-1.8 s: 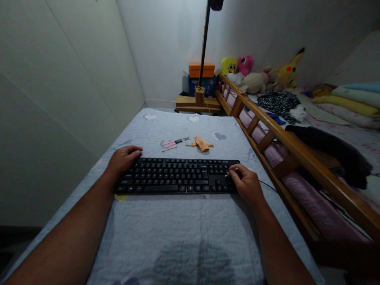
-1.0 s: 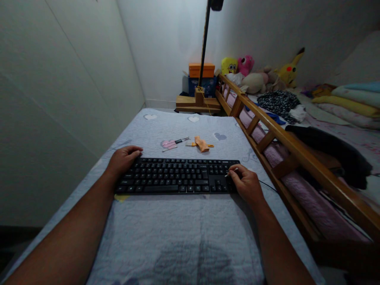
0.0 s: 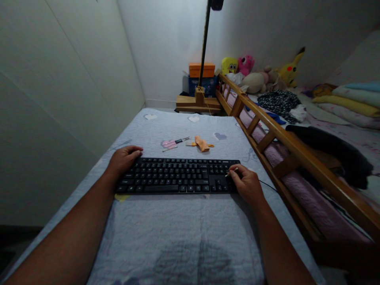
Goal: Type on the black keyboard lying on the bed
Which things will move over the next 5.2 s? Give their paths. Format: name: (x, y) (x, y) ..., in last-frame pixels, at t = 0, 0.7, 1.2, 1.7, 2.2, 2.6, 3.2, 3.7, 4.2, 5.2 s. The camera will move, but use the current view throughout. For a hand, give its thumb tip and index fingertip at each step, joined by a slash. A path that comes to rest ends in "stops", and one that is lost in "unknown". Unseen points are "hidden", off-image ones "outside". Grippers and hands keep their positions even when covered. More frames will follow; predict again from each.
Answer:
cotton swab: (231, 172) (231, 173) (232, 173) (231, 171) (232, 170) (235, 171) (235, 170) (240, 170) stops
right hand: (230, 171)/(229, 173) (231, 171)/(229, 174) (231, 172)/(229, 176) (232, 170)/(229, 172) (232, 170)/(229, 171) (236, 169)/(233, 171) (235, 169)/(233, 171) (240, 169)/(238, 171) stops

